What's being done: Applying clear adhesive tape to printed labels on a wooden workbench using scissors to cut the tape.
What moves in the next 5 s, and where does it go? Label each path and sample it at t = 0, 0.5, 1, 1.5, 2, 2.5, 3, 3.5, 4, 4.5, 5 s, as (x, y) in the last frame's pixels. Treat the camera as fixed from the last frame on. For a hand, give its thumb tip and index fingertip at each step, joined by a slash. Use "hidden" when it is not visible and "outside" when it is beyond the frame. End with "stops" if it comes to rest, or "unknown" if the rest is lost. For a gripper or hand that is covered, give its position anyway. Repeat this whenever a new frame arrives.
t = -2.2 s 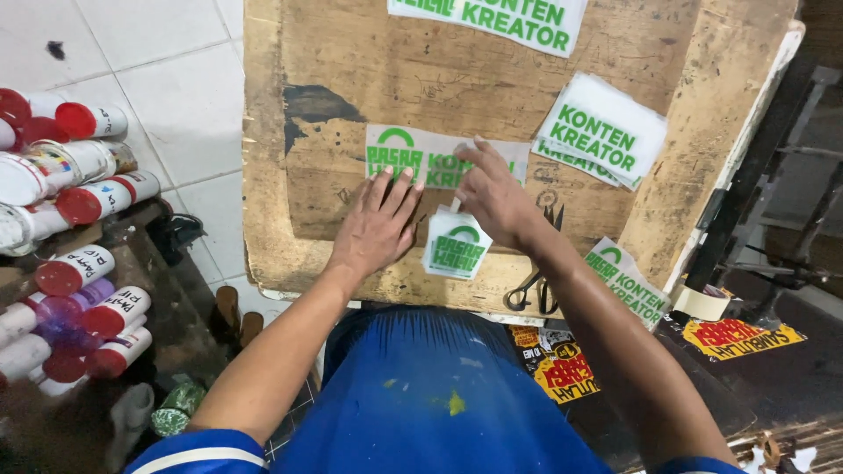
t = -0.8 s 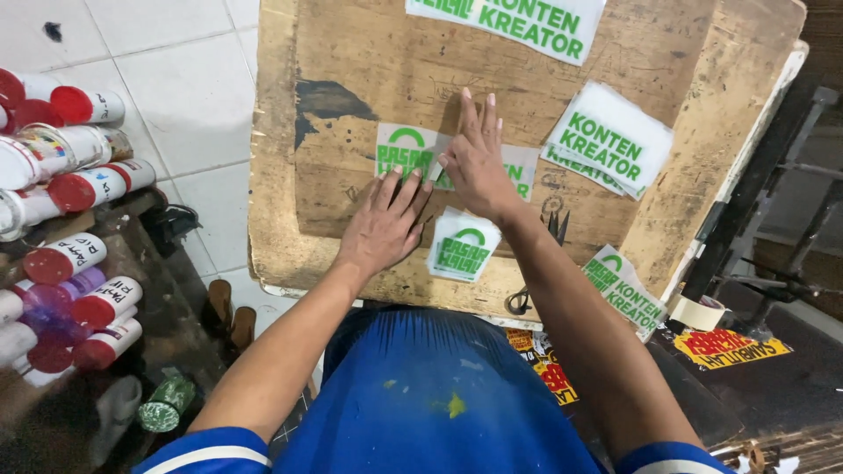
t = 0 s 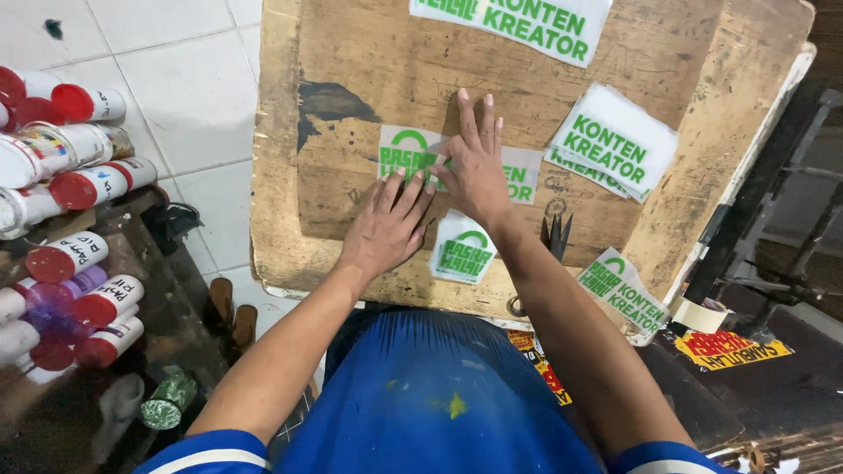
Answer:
long Pasar Halal Konten Kreator label: (460, 163) (459, 164) (455, 163) (458, 168) (455, 164) (457, 108) (501, 4) outside (490, 11) stops
small strip of tape: (437, 167) (437, 169) (433, 167) (433, 167) (433, 161) (434, 108) outside outside (468, 5) outside outside
left hand: (423, 228)/(433, 189) (423, 229)/(431, 190) (421, 220)/(425, 185) (401, 175)/(385, 136) (385, 182)/(360, 139) (378, 184)/(348, 135) (389, 178)/(357, 133) (390, 184)/(368, 145) (390, 216)/(384, 183) (462, 260)/(469, 231) (461, 268)/(469, 243)
right hand: (428, 169)/(448, 158) (436, 153)/(460, 121) (437, 189)/(456, 132) (487, 195)/(506, 151) (496, 184)/(508, 148) (513, 119)/(525, 102) (564, 19)/outside (515, 80)/(567, 16) (540, 71)/(550, 61) (597, 140)/(608, 118) (630, 173)/(662, 147)

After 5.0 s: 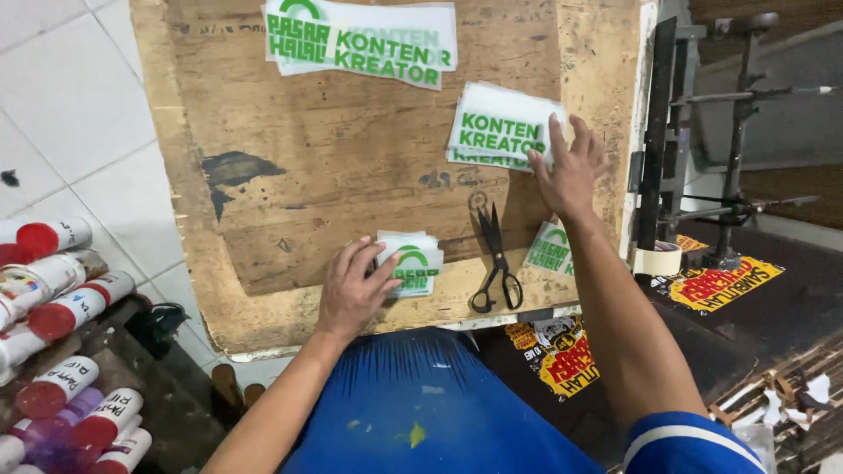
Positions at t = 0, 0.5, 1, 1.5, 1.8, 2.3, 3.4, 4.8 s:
small Pasar Halal logo label: (408, 267) (343, 191) (344, 200) (346, 200) (346, 199) (347, 200) (308, 196) (311, 196)
Konten Kreator text label: (507, 125) (510, 122) (506, 127) (509, 126) (512, 125) (511, 126) (394, 187) (394, 184)
left hand: (399, 281)/(399, 256) (337, 207)/(324, 181) (332, 202)/(315, 176) (335, 208)/(318, 176) (335, 209)/(317, 176) (335, 210)/(317, 176) (321, 237)/(311, 203) (333, 248)/(328, 213)
right hand: (530, 149)/(550, 118) (526, 142)/(534, 122) (541, 137)/(559, 109) (547, 133)/(561, 118) (548, 129)/(562, 109) (556, 132)/(561, 126) (431, 176)/(440, 143) (380, 248)/(377, 206)

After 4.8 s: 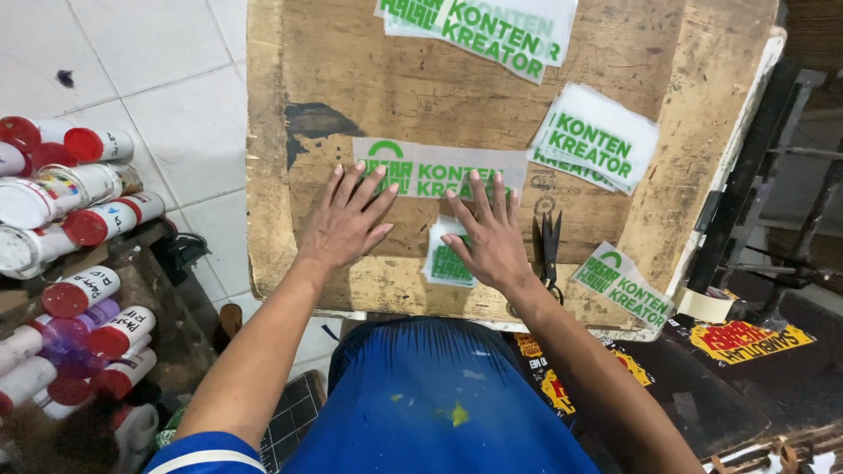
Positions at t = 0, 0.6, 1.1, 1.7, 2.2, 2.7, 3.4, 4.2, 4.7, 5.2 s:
black metal scissors: (548, 261) (548, 261) (548, 261) (548, 261) (548, 261) (548, 261) (542, 257) (688, 387) (691, 372) (707, 366)
left hand: (393, 224)/(397, 187) (393, 224)/(397, 187) (392, 225)/(397, 187) (392, 224)/(398, 187) (393, 224)/(397, 187) (407, 223)/(397, 190) (557, 297)/(542, 279) (708, 320)/(703, 321) stops
right hand: (442, 234)/(447, 191) (442, 235)/(447, 192) (442, 234)/(446, 192) (441, 236)/(446, 192) (441, 234)/(446, 192) (470, 250)/(475, 217) (551, 310)/(558, 301) (692, 421)/(676, 420) (696, 395)/(677, 400) (711, 384)/(688, 390)

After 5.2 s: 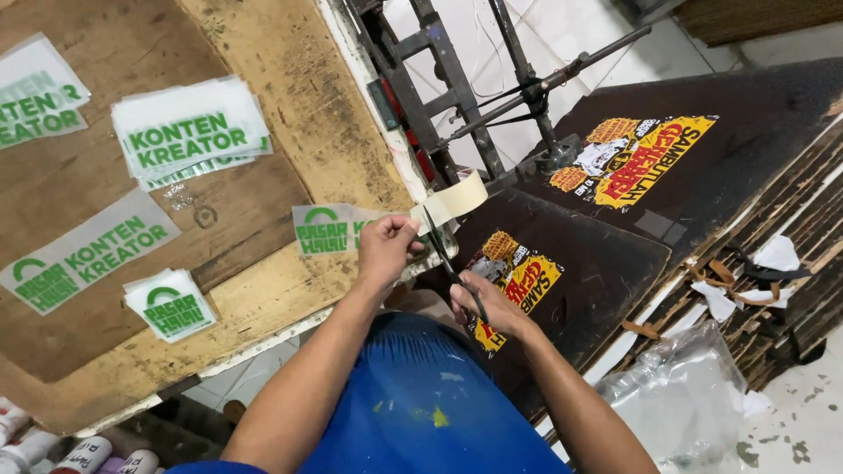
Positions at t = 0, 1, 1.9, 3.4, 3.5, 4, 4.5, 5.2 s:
black metal scissors: (450, 267) (440, 263) (439, 267) (209, 279) (132, 303) stops
small Pasar Halal logo label: (38, 282) (38, 282) (38, 282) (38, 282) (38, 282) (38, 282) (25, 281) (19, 281)
small strip of tape: hidden (412, 221) (412, 220) (76, 352) (65, 350) (47, 298) (5, 285) (4, 288)
left hand: (415, 224)/(416, 224) (415, 222)/(414, 223) (412, 222)/(411, 223) (74, 361)/(85, 344) (60, 362)/(75, 346) (2, 347)/(8, 318) (28, 324)/(0, 318) (35, 323)/(6, 305)
right hand: (447, 288)/(454, 300) (434, 273)/(439, 292) (431, 274)/(438, 295) (220, 313)/(235, 297) (103, 334)/(93, 320) (56, 285)/(58, 279) (9, 269)/(15, 271) (5, 273)/(16, 275)

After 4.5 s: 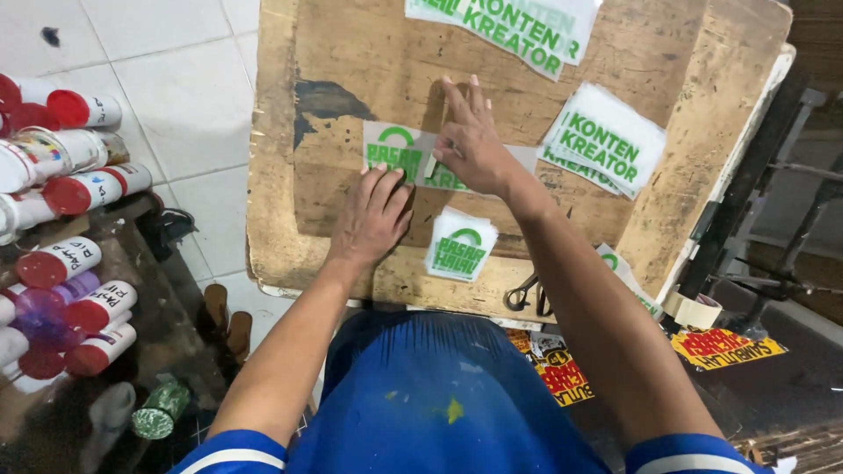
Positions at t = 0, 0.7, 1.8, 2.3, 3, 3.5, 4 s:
small Pasar Halal logo label: (393, 151) (394, 150) (395, 150) (395, 148) (396, 173) outside outside
Konten Kreator text label: (479, 166) (479, 163) (480, 169) (479, 166) (483, 164) (528, 7) (528, 15)
small strip of tape: (431, 165) (424, 164) (424, 155) (424, 154) (427, 168) outside (464, 4)
left hand: (409, 205)/(406, 188) (411, 207)/(413, 179) (416, 208)/(421, 170) (419, 204)/(421, 169) (363, 171)/(338, 131) (371, 174)/(335, 138) (377, 187)/(354, 148)
right hand: (438, 152)/(447, 160) (427, 151)/(440, 162) (419, 158)/(436, 149) (464, 137)/(468, 117) (505, 179)/(525, 149) (556, 14)/outside (609, 156)/(624, 135)

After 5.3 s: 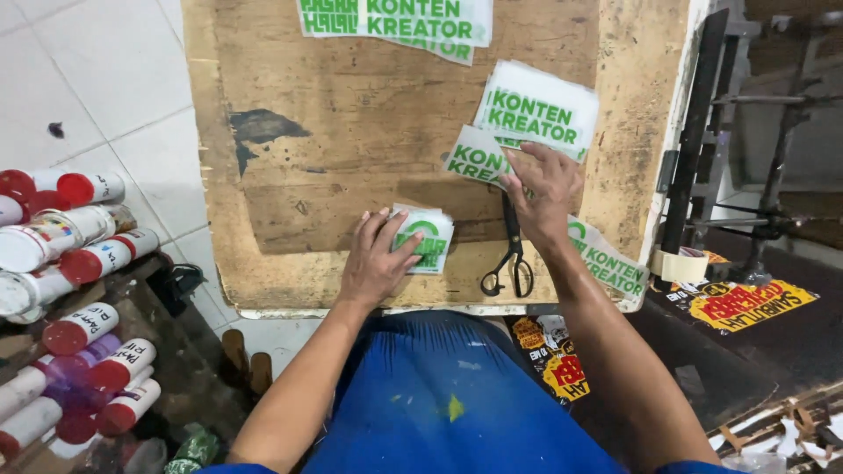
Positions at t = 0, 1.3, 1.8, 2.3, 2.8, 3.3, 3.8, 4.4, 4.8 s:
small Pasar Halal logo label: (421, 241) (319, 167) (329, 165) stops
Konten Kreator text label: (498, 161) (413, 155) stops
left hand: (421, 256)/(422, 234) (342, 216)/(330, 181) (345, 218)/(338, 176) (345, 218)/(339, 176) (346, 218)/(339, 177) (343, 187)/(337, 173) (343, 187)/(345, 171) stops
right hand: (503, 176)/(505, 156) (389, 214)/(388, 174) stops

